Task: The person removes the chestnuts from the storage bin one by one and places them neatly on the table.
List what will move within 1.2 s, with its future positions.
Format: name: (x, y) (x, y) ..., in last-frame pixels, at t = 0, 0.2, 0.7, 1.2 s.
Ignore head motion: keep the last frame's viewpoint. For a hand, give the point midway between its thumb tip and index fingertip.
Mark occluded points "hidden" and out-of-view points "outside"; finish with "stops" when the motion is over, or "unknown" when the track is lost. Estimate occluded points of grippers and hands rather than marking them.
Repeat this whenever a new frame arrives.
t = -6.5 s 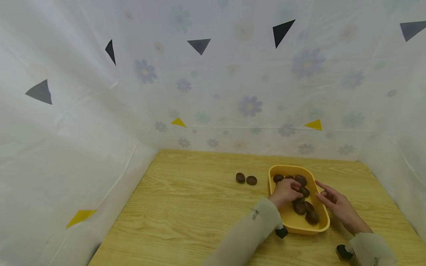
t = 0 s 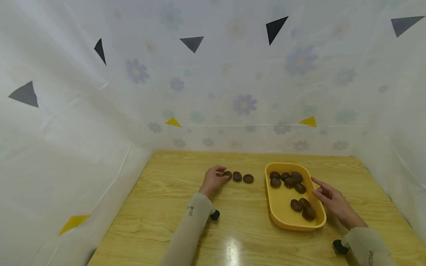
left hand: (229, 173) (228, 173) (235, 166) (267, 170)

